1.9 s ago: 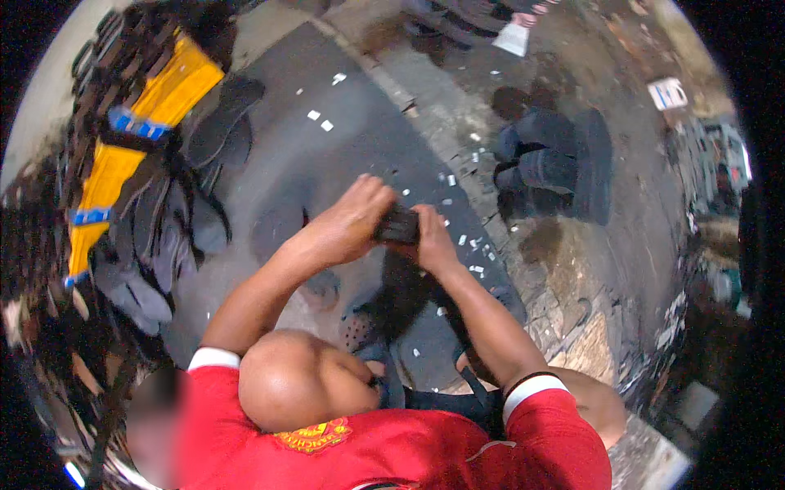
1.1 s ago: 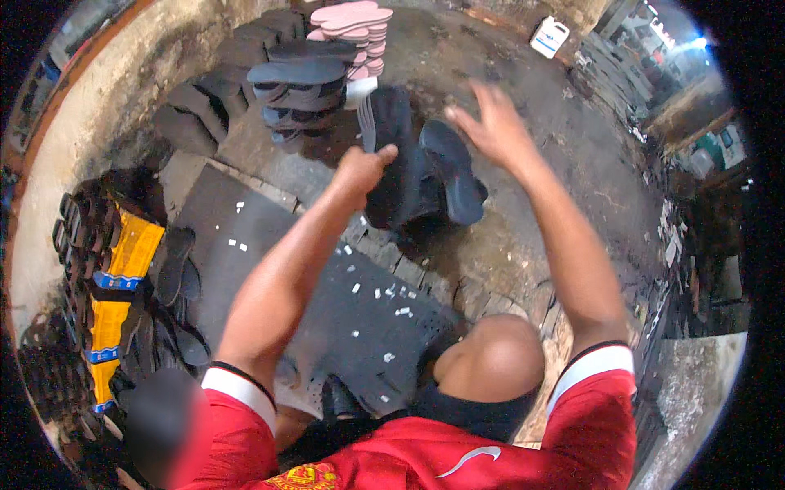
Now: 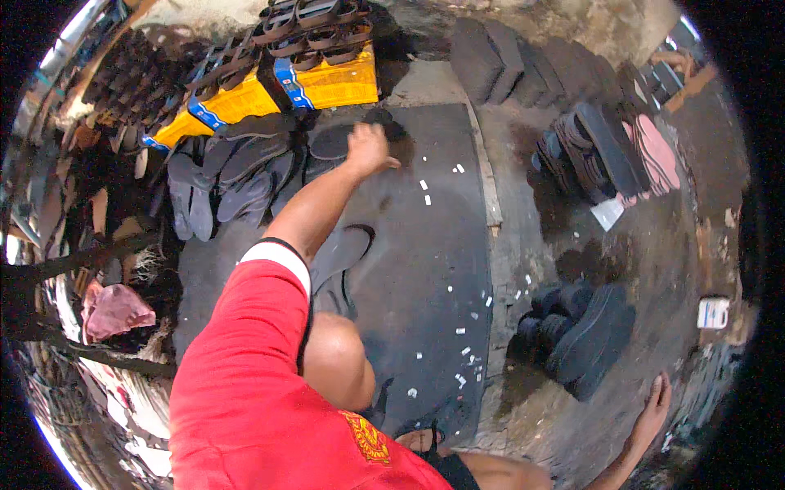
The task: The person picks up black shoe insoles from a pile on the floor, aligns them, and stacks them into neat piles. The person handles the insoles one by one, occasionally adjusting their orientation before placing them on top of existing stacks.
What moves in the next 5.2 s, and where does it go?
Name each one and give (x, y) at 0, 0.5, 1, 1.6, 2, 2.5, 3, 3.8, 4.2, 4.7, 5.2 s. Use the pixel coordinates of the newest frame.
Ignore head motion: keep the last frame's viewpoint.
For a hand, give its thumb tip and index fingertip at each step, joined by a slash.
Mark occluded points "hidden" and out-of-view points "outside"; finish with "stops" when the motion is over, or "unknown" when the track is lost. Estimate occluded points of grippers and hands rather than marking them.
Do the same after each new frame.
bunch of black insoles: (378, 126) (418, 248) (370, 284) (405, 248) (420, 261) (420, 208) (643, 336) (587, 364) (592, 355) stops
bunch of black insoles: (341, 255) (341, 255) (338, 275) (351, 242) (325, 257) (327, 260) (309, 154) (619, 322) (607, 311) (617, 314) (617, 314)
left hand: (400, 167)/(377, 130) (422, 257)/(439, 242) (341, 285)/(311, 273) (334, 270)/(325, 250) (338, 264)/(326, 252) (311, 277)/(299, 263) (297, 189)/(282, 163) (597, 317)/(598, 273) (589, 273)/(581, 264) (333, 165)/(311, 136) (272, 142)/(255, 128)
right hand: (658, 382)/(663, 373) (455, 288)/(480, 261) (375, 315)/(390, 308) (408, 284)/(426, 276) (413, 277)/(446, 269) (438, 229)/(456, 210) (639, 345)/(641, 329) (603, 378)/(595, 364) (607, 375)/(597, 362) (672, 366)/(673, 352) (470, 247)/(500, 223)

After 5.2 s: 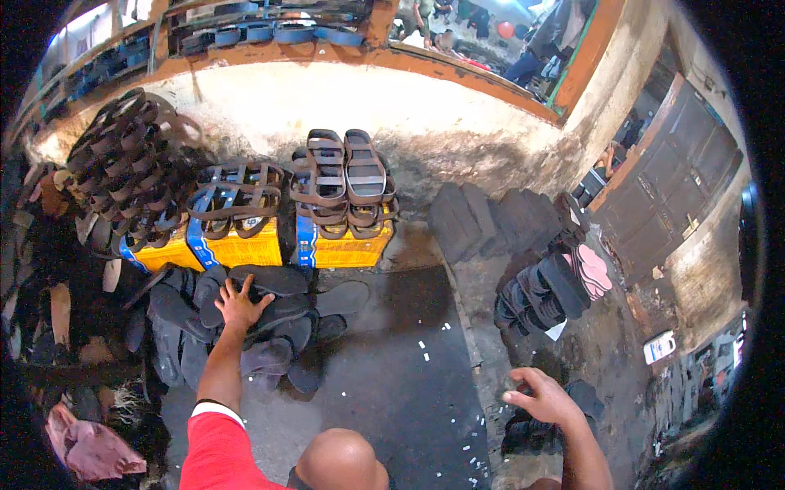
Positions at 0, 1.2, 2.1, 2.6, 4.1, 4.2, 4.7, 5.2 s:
bunch of black insoles: hidden (421, 390) (352, 375) (435, 358) (408, 387) (420, 397) (412, 392) (602, 416)
left hand: (273, 298)/(250, 275) (305, 371)/(301, 358) (285, 355)/(274, 317) (345, 446)/(346, 415) (392, 394)/(414, 365) (405, 395)/(427, 376) (395, 403)/(412, 369) (311, 450)/(307, 422)
right hand: (506, 398)/(514, 375) (427, 356)/(446, 350) (365, 400)/(378, 381) (426, 377)/(445, 367) (408, 411)/(430, 390) (404, 414)/(429, 393) (412, 410)/(431, 392) (616, 406)/(602, 415)

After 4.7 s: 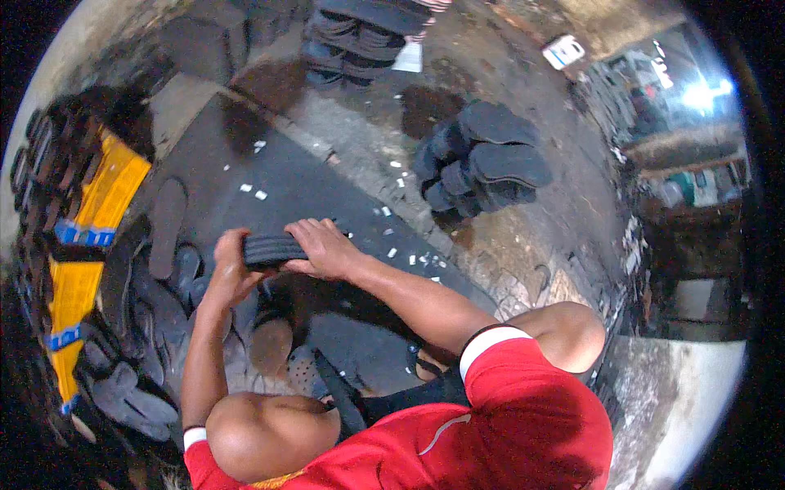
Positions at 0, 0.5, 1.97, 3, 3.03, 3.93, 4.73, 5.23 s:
bunch of black insoles: (275, 249) (540, 139) (523, 142) (523, 142) (523, 142) (523, 142) (512, 147) (513, 140)
bunch of black insoles: hidden (265, 344) (279, 258) (290, 292) (288, 291) (270, 250) (490, 137) (498, 159)
left hand: (268, 275)/(246, 230) (268, 375)/(237, 358) (269, 308)/(233, 293) (281, 310)/(265, 276) (280, 310)/(263, 277) (269, 264)/(260, 228) (475, 131)/(458, 133) (498, 134)/(467, 141)
right hand: (284, 273)/(290, 233) (552, 121)/(537, 135) (296, 286)/(293, 254) (309, 298)/(297, 261) (309, 297)/(297, 261) (280, 241)/(273, 229) (526, 138)/(516, 145) (526, 140)/(517, 144)

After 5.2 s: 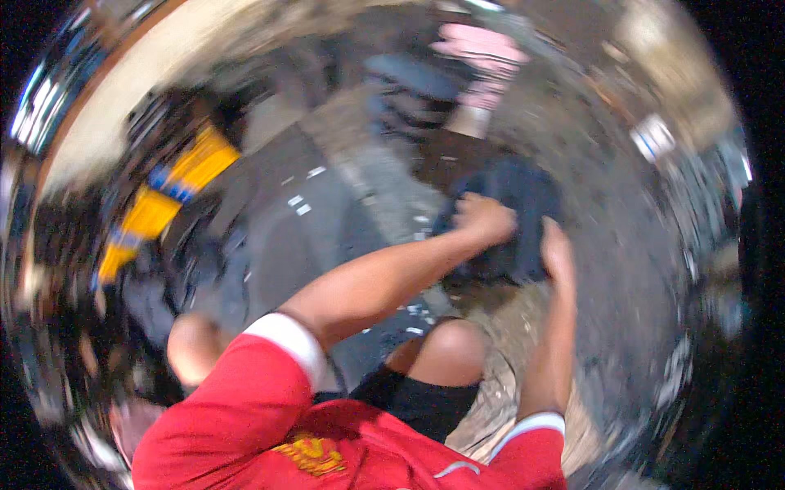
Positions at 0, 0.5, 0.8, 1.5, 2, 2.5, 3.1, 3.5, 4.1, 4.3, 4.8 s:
bunch of black insoles: hidden (228, 285) (228, 285) (228, 285) (243, 290) (251, 296) (260, 309) (277, 286) (289, 289) (289, 290) (484, 141)
bunch of black insoles: (232, 206) (232, 206) (232, 206) (267, 240) (276, 231) stops
left hand: (509, 210)/(482, 211) (234, 206)/(216, 191) (195, 226)/(185, 223) (223, 276)/(204, 263) (216, 273)/(198, 251) (217, 267)/(201, 251) (241, 324)/(244, 310) (268, 301)/(267, 268) (278, 303)/(275, 273) (279, 304)/(277, 275) (444, 142)/(437, 125)
right hand: (547, 222)/(544, 226) (592, 190)/(596, 179) (408, 192)/(419, 170) (280, 260)/(287, 238) (267, 266)/(269, 254) (289, 307)/(278, 281) (294, 316)/(278, 285) (315, 304)/(310, 273) (320, 308)/(312, 276) (316, 306)/(312, 277) (556, 142)/(549, 128)

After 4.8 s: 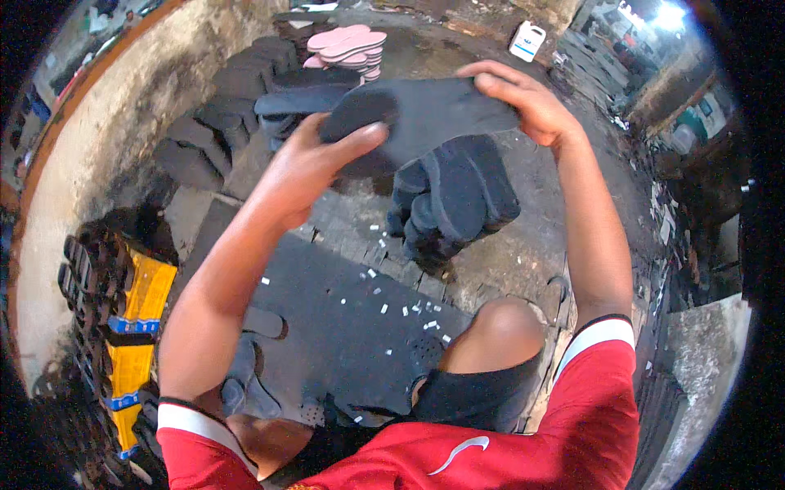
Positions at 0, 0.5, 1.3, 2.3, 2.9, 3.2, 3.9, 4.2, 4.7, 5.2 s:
bunch of black insoles: (417, 120) (465, 152) (472, 142) stops
bunch of black insoles: (260, 323) (254, 320) (244, 314) (260, 302) (304, 334) (294, 335) (253, 315) (232, 240) (480, 183) (472, 179)
left hand: (377, 142)/(355, 132) (433, 141)/(405, 144) (223, 381)/(194, 377) (226, 353)/(219, 351) (291, 354)/(278, 325) (283, 352)/(265, 327) (257, 328)/(236, 302) (253, 252)/(226, 213) (426, 135)/(409, 142) (431, 145)/(423, 150)
right hand: (471, 90)/(454, 81) (505, 126)/(495, 134) (266, 328)/(254, 298) (272, 330)/(278, 300) (312, 341)/(299, 315) (324, 338)/(308, 314) (282, 346)/(281, 308) (259, 296)/(233, 211) (528, 171)/(520, 176) (523, 171)/(514, 175)

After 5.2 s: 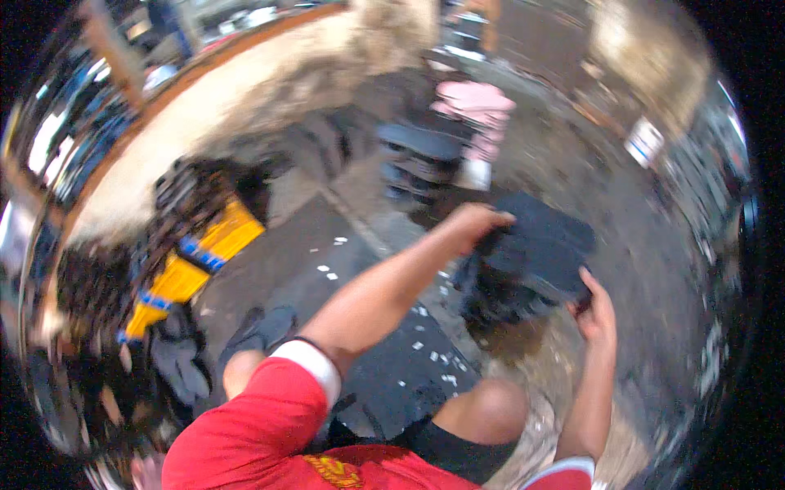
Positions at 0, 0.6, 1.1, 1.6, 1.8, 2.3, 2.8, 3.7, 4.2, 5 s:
bunch of black insoles: (240, 353) (240, 353) (285, 351) (297, 270) (286, 257) (265, 344) (308, 310) (294, 266) (581, 224) (557, 249)
bunch of black insoles: (268, 326) (268, 326) (268, 326) (290, 330) (303, 328) (283, 366) (294, 368) (262, 325) (245, 325) (332, 268)
left hand: (511, 218)/(506, 221) (247, 318)/(229, 312) (285, 344)/(262, 328) (321, 359)/(309, 329) (325, 349)/(326, 313) (315, 372)/(299, 356) (298, 372)/(291, 351) (270, 352)/(255, 341) (261, 346)/(246, 337) (298, 280)/(305, 245)
right hand: (583, 269)/(577, 272) (532, 214)/(538, 194) (305, 366)/(298, 329) (327, 299)/(346, 273) (313, 288)/(334, 263) (303, 347)/(287, 321) (340, 319)/(345, 302) (323, 284)/(336, 271) (586, 217)/(589, 227) (362, 290)/(373, 238)

